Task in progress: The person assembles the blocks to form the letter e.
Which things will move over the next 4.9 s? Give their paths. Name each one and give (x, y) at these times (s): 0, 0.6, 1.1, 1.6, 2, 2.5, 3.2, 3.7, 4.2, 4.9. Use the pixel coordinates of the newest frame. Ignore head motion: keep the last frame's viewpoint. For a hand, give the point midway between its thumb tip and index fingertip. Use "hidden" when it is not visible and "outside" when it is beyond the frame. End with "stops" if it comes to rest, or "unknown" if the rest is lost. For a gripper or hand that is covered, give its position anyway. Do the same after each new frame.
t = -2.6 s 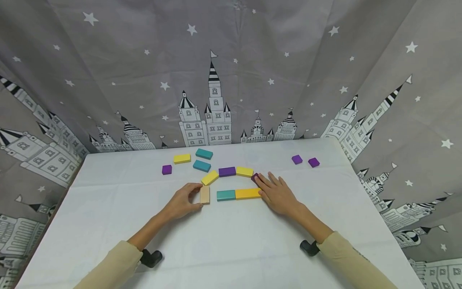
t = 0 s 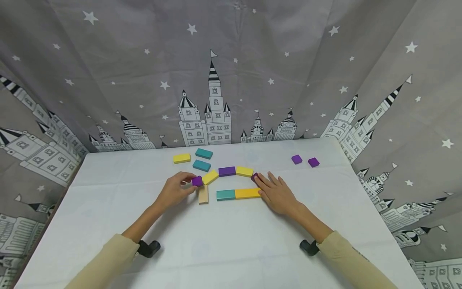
small purple square block: (197, 181) (211, 192) (212, 193) stops
left hand: (187, 182) (202, 193) (203, 194) (203, 193) (203, 194) (203, 195) (204, 197) (204, 197) (204, 197) (197, 185)

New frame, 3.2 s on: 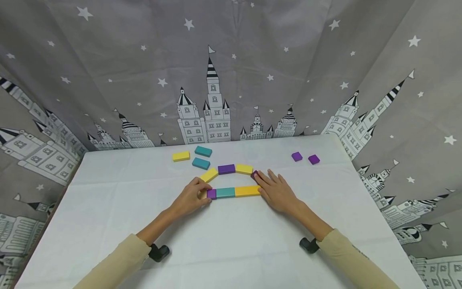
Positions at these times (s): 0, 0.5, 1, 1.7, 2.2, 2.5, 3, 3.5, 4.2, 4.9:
yellow rectangular block: (181, 156) (181, 156) (181, 156) (181, 156) (181, 156) (181, 156) (181, 156) (181, 156) (179, 164) (197, 199)
left hand: (204, 195) (203, 195) (203, 195) (196, 183) (175, 163) (169, 159) (172, 158) (172, 157) (170, 164) (186, 199)

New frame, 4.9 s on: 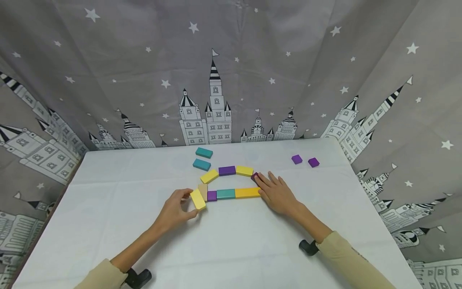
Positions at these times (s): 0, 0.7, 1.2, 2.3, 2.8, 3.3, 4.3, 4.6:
yellow rectangular block: (198, 200) (205, 212) stops
left hand: (187, 200) (194, 214) (195, 212) (192, 212) (188, 198) (189, 168) stops

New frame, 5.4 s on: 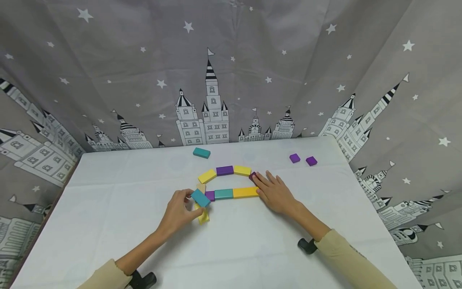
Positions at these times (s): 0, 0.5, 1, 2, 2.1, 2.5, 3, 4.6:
blue-teal rectangular block: (201, 198) (210, 226) (211, 231) (212, 231) (212, 232) (212, 231) (216, 234) (216, 234)
left hand: (191, 201) (200, 227) (202, 232) (203, 234) (203, 234) (203, 233) (201, 229) (192, 151)

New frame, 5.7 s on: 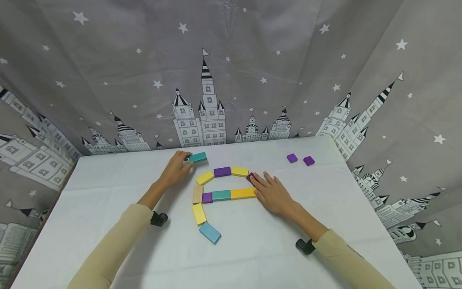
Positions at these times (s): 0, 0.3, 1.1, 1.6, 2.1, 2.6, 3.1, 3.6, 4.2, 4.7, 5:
teal rectangular block: (197, 157) (204, 167) (224, 223) (228, 237) (232, 240) stops
left hand: (185, 159) (191, 169) (210, 222) (214, 236) (217, 239) (217, 241) (217, 241) (215, 235) (197, 200) (194, 196) (194, 197)

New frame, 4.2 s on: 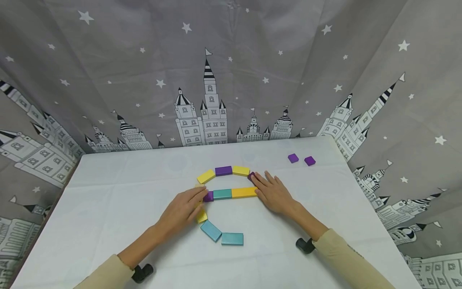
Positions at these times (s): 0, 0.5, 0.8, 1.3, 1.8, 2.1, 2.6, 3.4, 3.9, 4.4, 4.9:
small purple square block: (310, 161) (310, 161) (310, 161) (310, 161) (310, 161) (310, 161) (310, 160) (292, 173) (270, 199) (254, 228) (251, 238)

